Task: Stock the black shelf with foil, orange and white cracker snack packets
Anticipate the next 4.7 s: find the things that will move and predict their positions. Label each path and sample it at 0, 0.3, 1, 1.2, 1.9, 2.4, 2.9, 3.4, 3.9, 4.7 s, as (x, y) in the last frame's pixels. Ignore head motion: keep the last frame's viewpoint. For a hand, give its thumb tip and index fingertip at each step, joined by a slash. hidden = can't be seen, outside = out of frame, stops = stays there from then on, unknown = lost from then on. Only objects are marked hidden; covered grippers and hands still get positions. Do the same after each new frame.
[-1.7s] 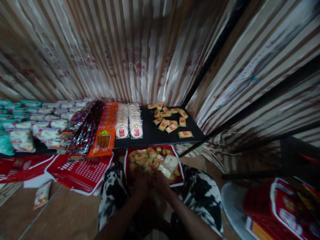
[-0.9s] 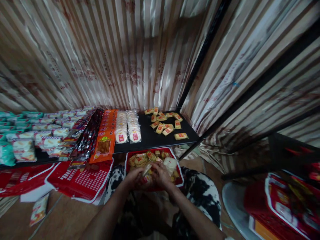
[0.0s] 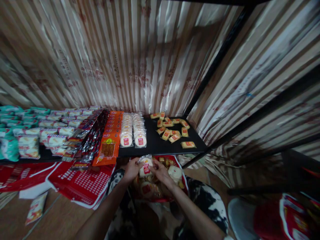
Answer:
white round cracker packet with red label: (146, 167) (144, 149) (142, 143) (140, 143) stops
white round cracker packet with red label: hidden hidden hidden hidden hidden hidden hidden (167, 185) (167, 185) (151, 163)
left hand: (144, 163)/(143, 162) (138, 152)/(136, 145) (141, 156)/(143, 147) (143, 156)/(143, 149) (149, 154)/(147, 148) unknown
right hand: (148, 166)/(148, 164) (146, 150)/(145, 149) (146, 143)/(148, 140) (140, 136)/(139, 129) (137, 121)/(138, 117) unknown

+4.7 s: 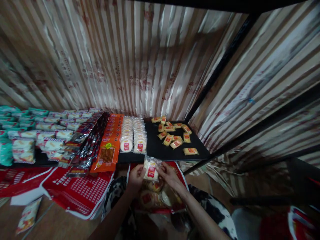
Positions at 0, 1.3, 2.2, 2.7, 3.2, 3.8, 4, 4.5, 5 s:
white round cracker packet with red label: (151, 170) (127, 148) (129, 147) (129, 148) (130, 148) (126, 145) (127, 147) stops
white round cracker packet with red label: (174, 180) (174, 180) (174, 180) (174, 180) (174, 180) (174, 180) (174, 180) (174, 182) (163, 176)
left hand: (147, 168)/(147, 167) (126, 154)/(126, 147) (131, 151)/(129, 145) (132, 150)/(129, 146) (132, 151)/(130, 146) (130, 150)/(128, 146) (133, 156)/(136, 154) (145, 174)/(149, 175) (156, 179)/(154, 172)
right hand: (156, 167)/(154, 167) (143, 148)/(146, 142) (120, 126)/(119, 125) (120, 123)/(121, 123) (120, 121)/(123, 120) (142, 121)/(140, 119) (171, 152)/(171, 151) (180, 186)/(177, 187) (170, 169)/(168, 171)

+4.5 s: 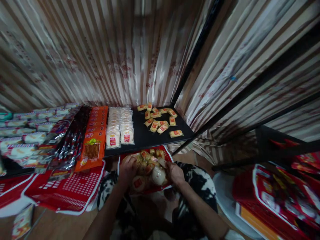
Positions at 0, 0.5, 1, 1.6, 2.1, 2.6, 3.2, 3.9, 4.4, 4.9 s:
white round cracker packet with red label: (163, 163) (150, 161) (123, 154) (114, 143) stops
white round cracker packet with red label: (158, 175) (158, 175) (158, 175) (158, 175) (158, 175) (156, 175) (152, 171) (136, 165) (139, 177) (132, 147)
left hand: (133, 162)/(138, 162) (144, 165)/(143, 159) (120, 157)/(119, 155) (110, 147)/(105, 142) (113, 147)/(112, 141) (120, 155)/(124, 149) (153, 183)/(152, 170) (133, 167)/(134, 161) (138, 168)/(139, 165) (125, 156)/(128, 151)
right hand: (168, 167)/(166, 167) (156, 153)/(154, 155) (126, 149)/(128, 143) (117, 144)/(121, 134) (123, 148)/(124, 140) (158, 172)/(161, 164) (153, 167)/(155, 168) (149, 163)/(148, 158) (140, 174)/(136, 162) unknown

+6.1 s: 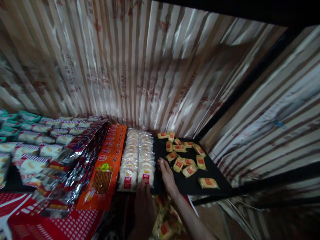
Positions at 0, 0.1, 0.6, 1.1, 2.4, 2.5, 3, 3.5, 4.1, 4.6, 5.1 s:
left hand: (147, 196)/(149, 184) (148, 195)/(150, 182) (147, 192)/(150, 179) (147, 190)/(150, 176) (146, 190)/(148, 177) (145, 190)/(147, 177) (148, 178)/(143, 164) (145, 174)/(140, 160) (145, 172)/(138, 160) (145, 172)/(138, 160) (142, 171)/(138, 159)
right hand: (160, 161)/(158, 159) (162, 151)/(158, 149) (155, 137)/(149, 137) (153, 135)/(146, 136) (159, 145)/(152, 141) (159, 145)/(152, 141) (161, 143)/(154, 139) (157, 141)/(151, 138) (153, 139)/(148, 136) (152, 138)/(147, 137) (150, 137)/(144, 137)

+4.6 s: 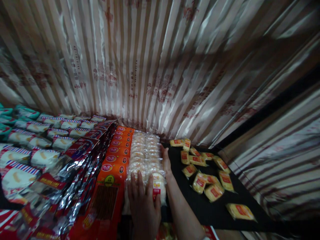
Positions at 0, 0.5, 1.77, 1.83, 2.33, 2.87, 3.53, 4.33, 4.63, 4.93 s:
white round cracker packet with red label: hidden hidden hidden outside outside outside (153, 191) (155, 188) (155, 192) (158, 196)
left hand: (160, 193)/(152, 176) (157, 192)/(152, 175) outside outside outside outside (139, 231)/(142, 211) (138, 228)/(142, 207) (152, 231)/(150, 207) (153, 228)/(149, 204)
right hand: (168, 147)/(159, 144) (165, 146)/(157, 145) outside outside outside outside (163, 207)/(161, 198) (163, 208)/(168, 195) (164, 205)/(162, 187) (129, 176)/(128, 165)

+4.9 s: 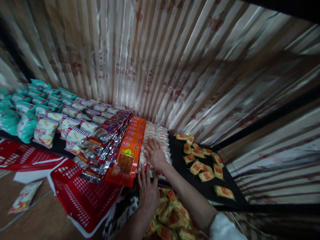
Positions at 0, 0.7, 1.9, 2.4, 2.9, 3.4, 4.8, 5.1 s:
left hand: (158, 186)/(157, 171) (158, 185)/(157, 169) (137, 152)/(137, 147) (142, 146)/(142, 142) (148, 147)/(145, 143) (145, 139)/(144, 137) unknown
right hand: (145, 150)/(144, 144) (139, 145)/(139, 142) (146, 170)/(149, 158) stops

